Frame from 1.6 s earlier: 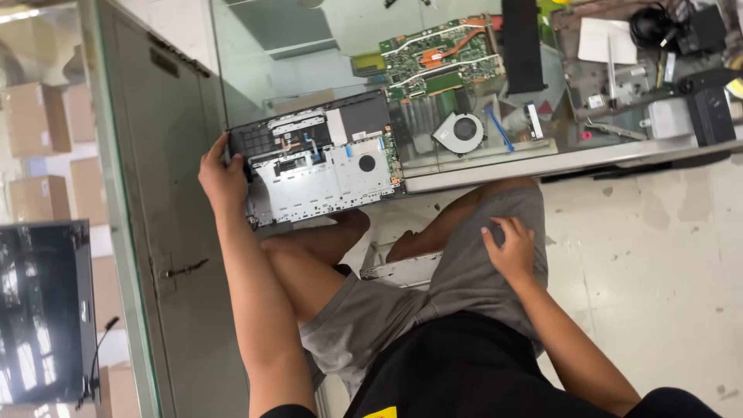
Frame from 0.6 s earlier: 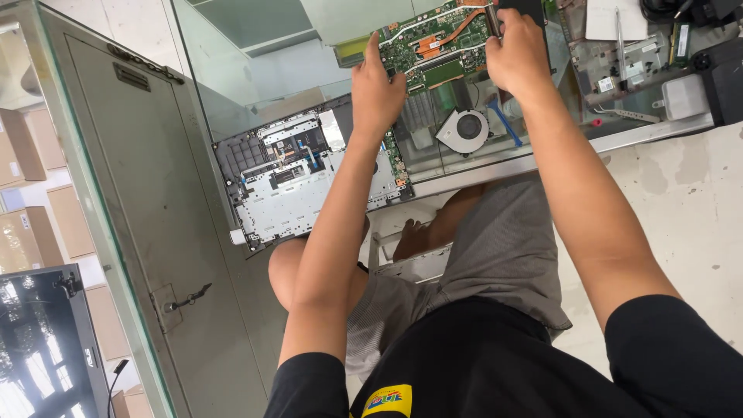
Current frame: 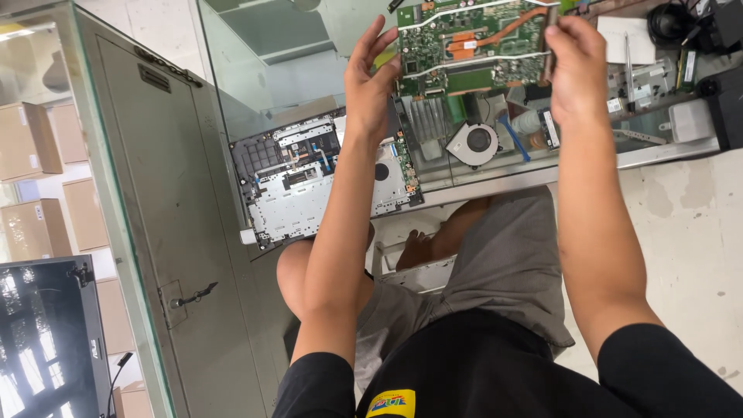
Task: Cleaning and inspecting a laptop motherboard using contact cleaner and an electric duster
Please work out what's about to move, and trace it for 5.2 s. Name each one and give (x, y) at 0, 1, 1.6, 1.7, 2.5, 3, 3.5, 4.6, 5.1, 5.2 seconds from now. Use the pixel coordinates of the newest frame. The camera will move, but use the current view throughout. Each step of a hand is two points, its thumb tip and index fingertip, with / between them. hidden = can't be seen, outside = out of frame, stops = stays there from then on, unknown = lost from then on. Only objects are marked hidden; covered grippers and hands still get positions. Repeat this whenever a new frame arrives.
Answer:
green laptop motherboard: (476, 46) (466, 77) (493, 71) (494, 61) (596, 112) (388, 40) (449, 36) (323, 29) (296, 22) (298, 26)
left hand: (395, 61)/(381, 20) (366, 111)/(333, 51) (398, 131)/(395, 77) (394, 127)/(385, 74) (492, 192)/(520, 181) (370, 94)/(358, 83) (396, 119)/(386, 90) (270, 125)/(279, 75) (256, 136)/(275, 42) (256, 128)/(277, 52)
right hand: (550, 29)/(545, 30) (569, 122)/(575, 61) (617, 83)/(618, 18) (682, 70)/(642, 7) (673, 175)/(590, 93) (521, 196)/(481, 166) (491, 117)/(499, 77) (708, 104)/outside (724, 117)/outside (673, 105)/(726, 84)

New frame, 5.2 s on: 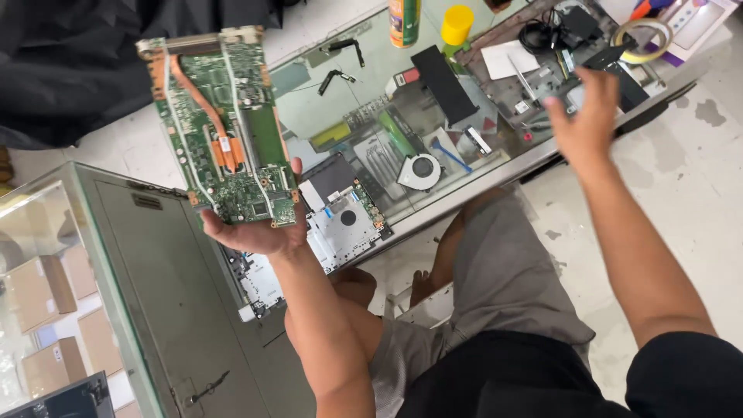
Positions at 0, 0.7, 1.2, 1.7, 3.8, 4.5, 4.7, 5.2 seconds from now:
green laptop motherboard: (223, 128) (210, 135) (245, 132) (308, 130) (298, 141) (303, 144) (303, 145) (295, 154)
orange and green contact cleaner can: (404, 21) (404, 21) (404, 21) (404, 21) (484, 110) (499, 153) (467, 153) (425, 160)
black handheld electric duster: (621, 77) (621, 77) (598, 71) (438, 189) hidden hidden hidden (518, 162)
left hand: (208, 209)/(216, 151) (201, 220)/(210, 163) (228, 196)/(226, 150) (265, 194)/(292, 146) (206, 221)/(278, 139) (206, 222)/(255, 144) (207, 221)/(258, 142) (207, 225)/(249, 155)
right hand: (548, 95)/(577, 68) (600, 66)/(638, 43) (588, 93)/(613, 59) (479, 215)/(419, 205) (528, 83)/(496, 45) (538, 115)/(535, 94) (484, 130)/(501, 77) (432, 134)/(457, 59)

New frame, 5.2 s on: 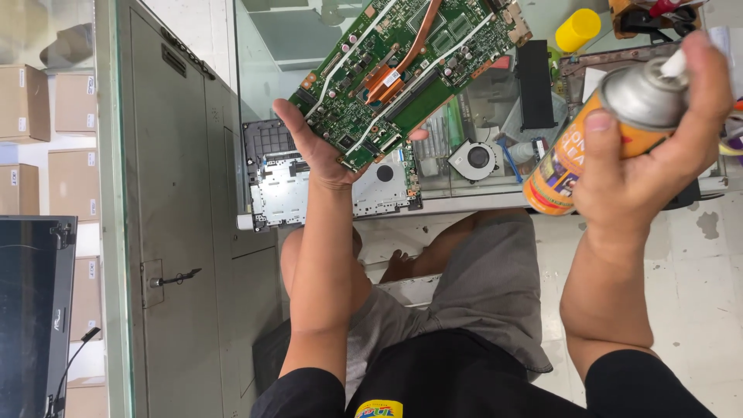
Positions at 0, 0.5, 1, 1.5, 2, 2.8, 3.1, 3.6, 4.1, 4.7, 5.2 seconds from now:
green laptop motherboard: (406, 72) (408, 70) (403, 67) (405, 71) (402, 63) (369, 68) (382, 77) (380, 61) (380, 59) (417, 65) (445, 67)
orange and green contact cleaner can: (601, 137) (587, 142) (539, 202) (602, 143) (531, 131) (471, 243) (556, 117) (489, 214) (571, 202) (501, 224) (513, 180)
left hand: (278, 104)/(356, 48) (280, 103)/(363, 48) (275, 104)/(361, 45) (283, 107)/(369, 53) (293, 108)/(383, 57) (279, 95)/(359, 39) (339, 112)/(376, 62) (324, 101)/(369, 55) (289, 95)/(352, 49) (439, 117)/(429, 70) (470, 164)/(434, 87)
right hand: (604, 114)/(697, 42) (580, 117)/(655, 50) (525, 192)/(569, 146) (664, 108)/(650, 123) (501, 116)/(555, 53) (450, 229)/(463, 189) (592, 77)/(616, 51) (462, 200)/(480, 141) (591, 176)/(680, 98) (508, 218)/(469, 146) (513, 158)/(480, 91)

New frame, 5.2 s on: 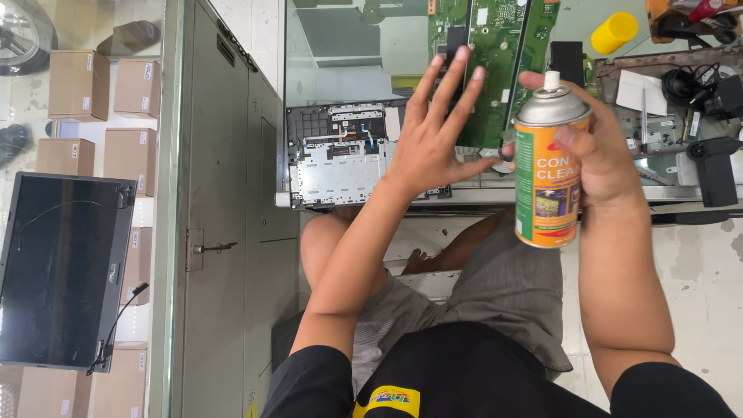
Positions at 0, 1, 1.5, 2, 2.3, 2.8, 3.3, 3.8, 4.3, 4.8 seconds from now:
green laptop motherboard: (490, 58) (455, 87) (456, 85) (450, 79) (458, 80) (416, 72) (413, 106) (416, 111) stops
orange and green contact cleaner can: (549, 166) (529, 145) (587, 161) (602, 125) (612, 103) (597, 209) (570, 144) (558, 167) (537, 203) (530, 149)
left hand: (507, 152)/(479, 76) (415, 73)/(426, 61) (414, 70)/(434, 61) (406, 68)/(421, 50) (413, 68)/(434, 53) (399, 82)/(401, 56) (411, 96)/(448, 124) (416, 108)/(455, 128) (408, 107)/(451, 123) (402, 102)/(445, 119)
right hand: (555, 136)/(523, 80) (500, 134)/(503, 78) (555, 142)/(573, 93) unknown

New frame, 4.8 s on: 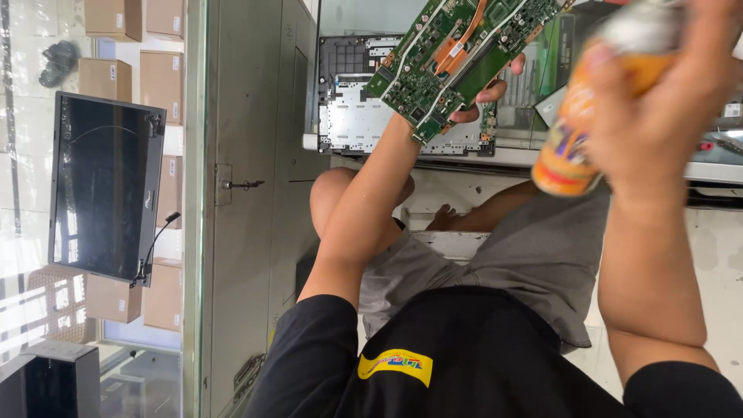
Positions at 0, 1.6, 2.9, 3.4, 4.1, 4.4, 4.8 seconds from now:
green laptop motherboard: (462, 49) (461, 56) (468, 110) (467, 109) (484, 107) stops
orange and green contact cleaner can: (604, 102) hidden hidden outside stops
left hand: (451, 30)/(501, 56) (441, 65)/(469, 73) (401, 109)/(401, 89) (407, 108)/(408, 90) unknown

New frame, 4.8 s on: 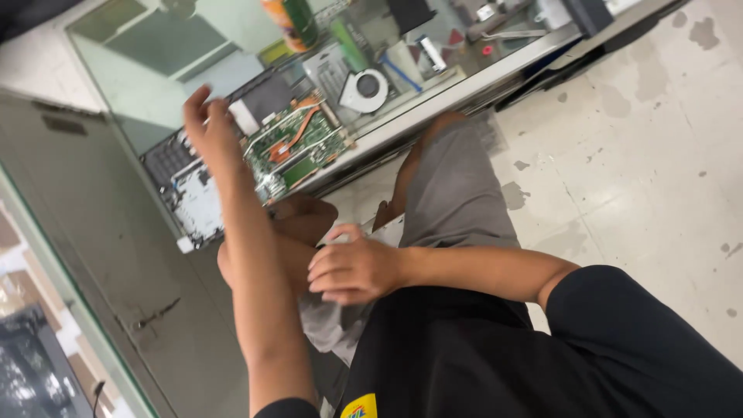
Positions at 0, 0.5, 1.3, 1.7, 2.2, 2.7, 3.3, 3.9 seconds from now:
black handheld electric duster: (590, 14) (590, 14) (590, 14) (590, 14) outside (577, 2) (368, 154) (344, 133)
left hand: (217, 105)/(209, 88) (190, 141)/(183, 131) (196, 159)/(228, 170) (201, 151)/(213, 158) (209, 152)/(220, 157) (267, 134)/(269, 137) (432, 206)/(420, 198) (434, 197)/(416, 186)
right hand: (327, 289)/(318, 282) (576, 14)/outside (548, 117)/(569, 107) (545, 105)/(552, 104) (571, 4)/outside (561, 25)/(578, 1) (374, 160)/(356, 146) (350, 139)/(328, 133)

